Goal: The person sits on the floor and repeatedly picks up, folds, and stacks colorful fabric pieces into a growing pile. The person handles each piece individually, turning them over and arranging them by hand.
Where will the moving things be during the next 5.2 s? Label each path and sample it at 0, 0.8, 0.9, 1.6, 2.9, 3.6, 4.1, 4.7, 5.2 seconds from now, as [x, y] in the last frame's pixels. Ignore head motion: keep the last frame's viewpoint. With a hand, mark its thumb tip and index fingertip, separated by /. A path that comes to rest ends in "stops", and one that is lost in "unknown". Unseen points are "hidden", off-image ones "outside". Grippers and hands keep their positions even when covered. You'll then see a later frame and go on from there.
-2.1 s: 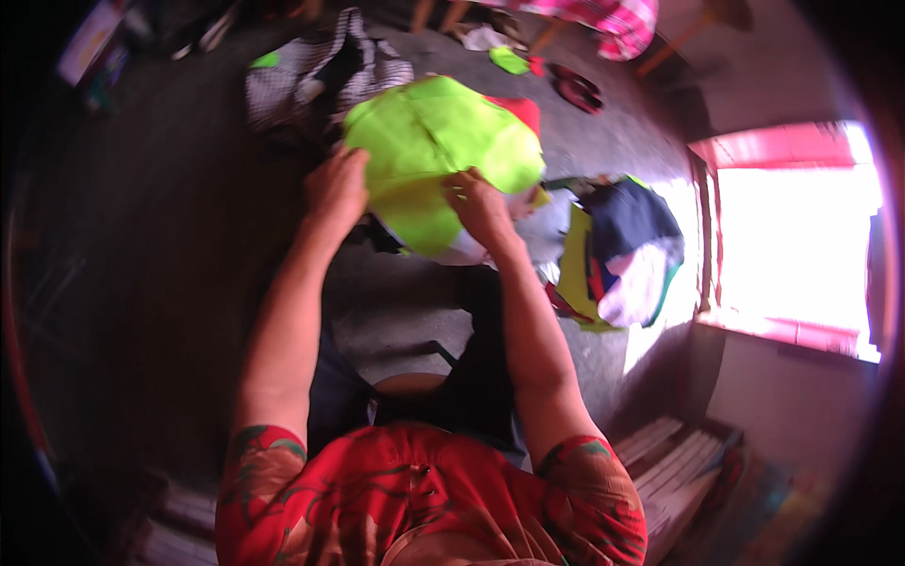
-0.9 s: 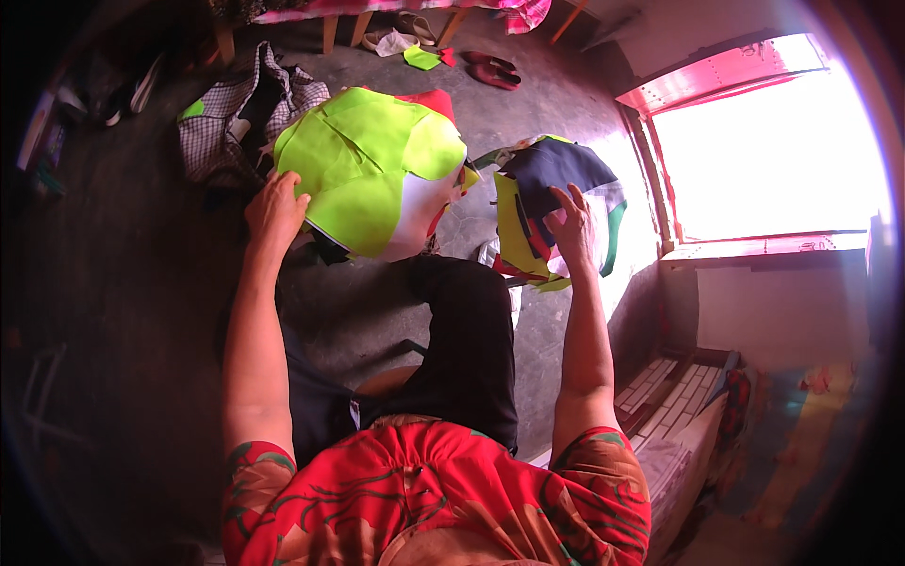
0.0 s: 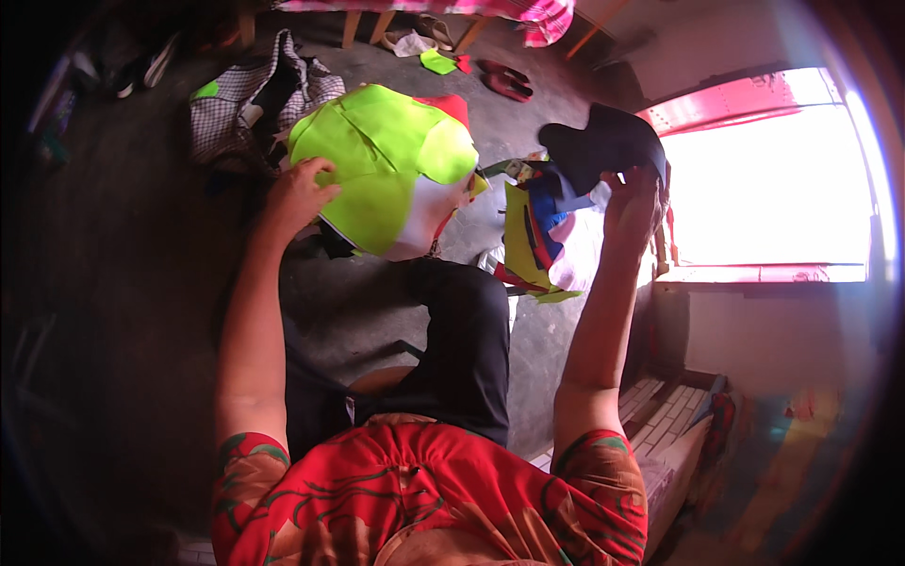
navy fabric piece: [605, 144] [370, 186] [370, 189] [413, 199] [360, 246] [376, 218] [383, 212] [388, 207] [389, 204]
left hand: [337, 193]/[330, 173] [320, 149]/[340, 146] [318, 145]/[340, 146] [373, 200]/[367, 187] [382, 216]/[376, 215] [346, 230]/[352, 210] [293, 200]/[292, 192] [307, 174]/[305, 162] [305, 165]/[306, 147]
right hand: [647, 165]/[643, 151] [478, 178]/[482, 170] [481, 178]/[483, 169] [491, 182]/[470, 163] [392, 214]/[386, 196] [420, 187]/[420, 183] [463, 191]/[465, 184] [464, 204]/[470, 193] [474, 199]/[480, 184]

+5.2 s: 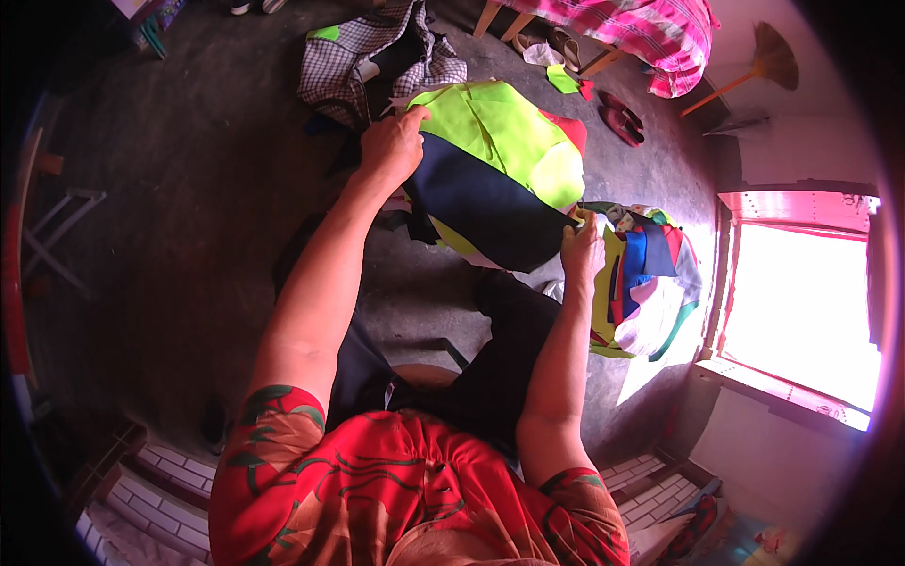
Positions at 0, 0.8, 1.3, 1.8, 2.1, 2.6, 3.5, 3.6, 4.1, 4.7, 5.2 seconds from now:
pale pink fabric piece: [649, 316] [649, 316] [649, 316] [661, 308] [682, 306] [635, 216] [555, 154] stops
left hand: [416, 139]/[421, 121] [416, 145]/[421, 128] [420, 163]/[426, 143] [425, 163]/[426, 145] [422, 160]/[422, 143] [419, 165]/[418, 149] [428, 169]/[426, 150] [429, 169]/[428, 149] [427, 167]/[425, 148] [420, 169]/[421, 149] [420, 172]/[421, 153]
right hand: [569, 228]/[579, 215] [500, 226]/[504, 211] [584, 270]/[600, 251] [638, 304]/[649, 294] [703, 316]/[699, 311] [682, 197]/[671, 186] [577, 177]/[581, 173] [579, 188]/[584, 184] [579, 204]/[597, 202] [563, 222]/[572, 199] [650, 321]/[678, 320]

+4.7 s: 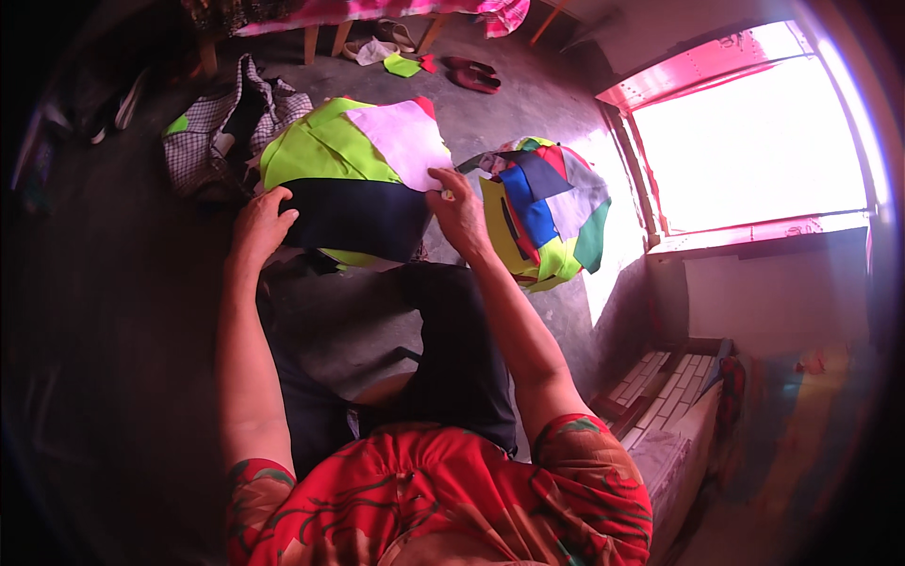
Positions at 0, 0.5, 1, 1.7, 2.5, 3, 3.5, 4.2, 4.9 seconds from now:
small gray fabric piece: [571, 209] [571, 209] [576, 208] [583, 214] [585, 202] [591, 205] [612, 230] [404, 196] [381, 193]
long gray fabric pieces: [587, 181] [587, 181] [587, 181] [590, 194] [590, 190] [593, 198] [614, 226] [402, 190] [384, 185]
dark green fabric piece: [593, 238] [593, 238] [593, 238] [603, 218] [602, 213] [603, 218] [605, 244] [386, 247] [365, 230]
right hand: [438, 195]/[437, 170] [571, 239]/[598, 226] [562, 232]/[577, 226] [590, 238]/[594, 237] [579, 225]/[592, 228] [590, 233]/[596, 233] [620, 243]/[623, 235] [449, 184]/[423, 172] [395, 175]/[373, 177]

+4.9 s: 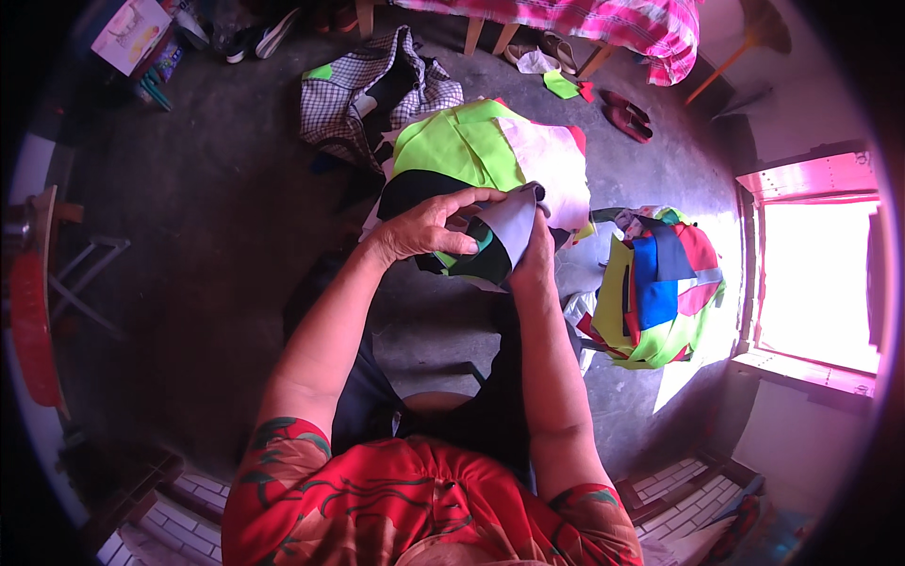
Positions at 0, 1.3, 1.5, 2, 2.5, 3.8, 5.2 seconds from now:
small gray fabric piece: [512, 219] [494, 201] [483, 181] [442, 149] [469, 189] [480, 202] [472, 160]
long gray fabric pieces: [516, 209] [459, 197] [443, 194] [421, 180] [433, 204] [375, 139] [398, 147]
dark green fabric piece: [484, 255] [479, 250] [477, 249] [466, 241] [479, 260] [490, 258] [426, 299]
left hand: [474, 250]/[501, 199] [461, 190]/[466, 195] [446, 168]/[455, 175] [395, 133]/[416, 132] [447, 171]/[458, 174] [339, 124]/[359, 118] [347, 122]/[387, 110]
right hand: [530, 203]/[507, 196] [497, 203]/[484, 199] [510, 201]/[491, 198] [479, 210]/[482, 192] [489, 204]/[488, 200] [512, 200]/[513, 184] [445, 229]/[431, 237]

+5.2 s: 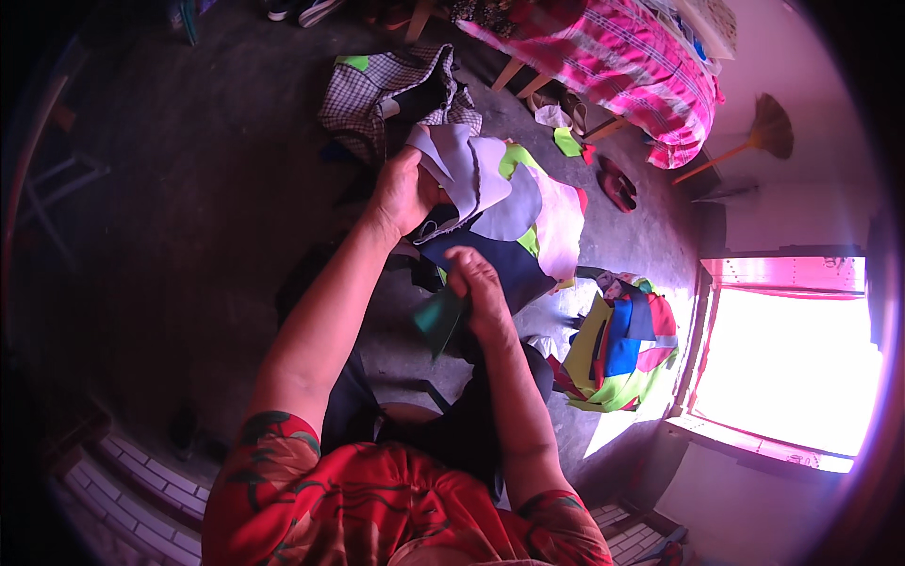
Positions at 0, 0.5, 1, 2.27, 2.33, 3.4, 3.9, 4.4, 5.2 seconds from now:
long gray fabric pieces: [461, 170] [476, 196] [471, 217] [493, 165] [492, 166] [500, 183] stops
dark green fabric piece: [441, 316] [455, 299] [472, 307] [469, 217] [461, 225] [464, 289] [489, 259] [476, 232] [475, 256]
left hand: [416, 128]/[452, 130] [446, 144]/[479, 156] [444, 147]/[473, 160] [420, 140]/[432, 151] [423, 138]/[434, 148] [454, 166]/[454, 171] [495, 259]/[494, 245] [490, 209]/[495, 208] [491, 228]/[487, 236]
right hand: [468, 254]/[450, 258] [484, 254]/[479, 236] [497, 246]/[482, 248] [495, 169]/[481, 173] [486, 179]/[473, 183] [509, 254]/[497, 249] [538, 248]/[526, 237] [523, 246]/[542, 221] [502, 250]/[499, 231]

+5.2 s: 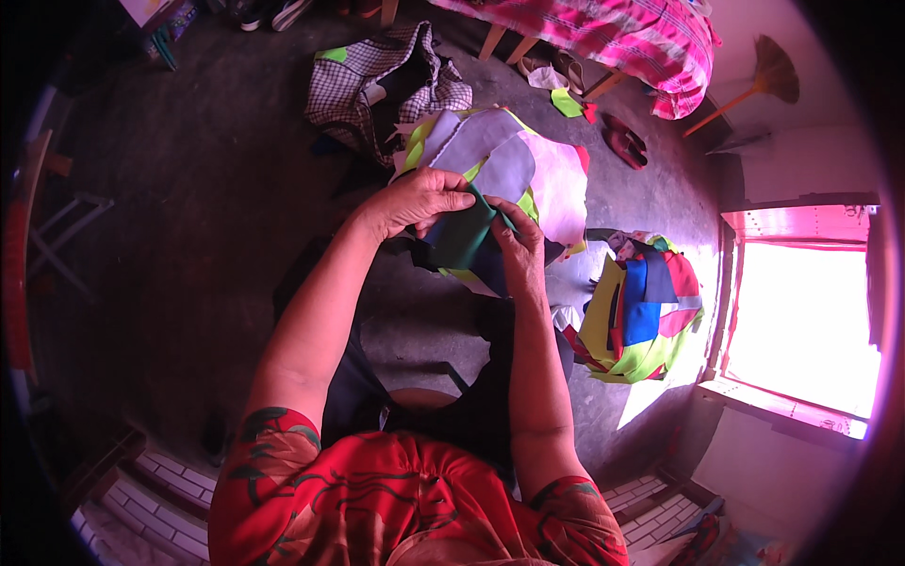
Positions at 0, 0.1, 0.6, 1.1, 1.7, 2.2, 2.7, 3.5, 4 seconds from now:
dark green fabric piece: [465, 229] [467, 228] [471, 228] [483, 217] [500, 116] [505, 142] stops
left hand: [475, 198]/[473, 206] [473, 197]/[472, 206] [473, 202]/[471, 208] [446, 179]/[441, 166] [434, 160]/[424, 143] [438, 163]/[431, 149] [436, 166]/[431, 154] [433, 171]/[429, 161] [436, 172]/[431, 162]
right hand: [491, 219]/[487, 200] [496, 217]/[486, 201] [502, 211]/[485, 205] [530, 203]/[513, 192] [555, 110]/[550, 101] [566, 146]/[573, 141] [519, 265]/[519, 242] [612, 342]/[623, 331] [616, 299]/[660, 285]

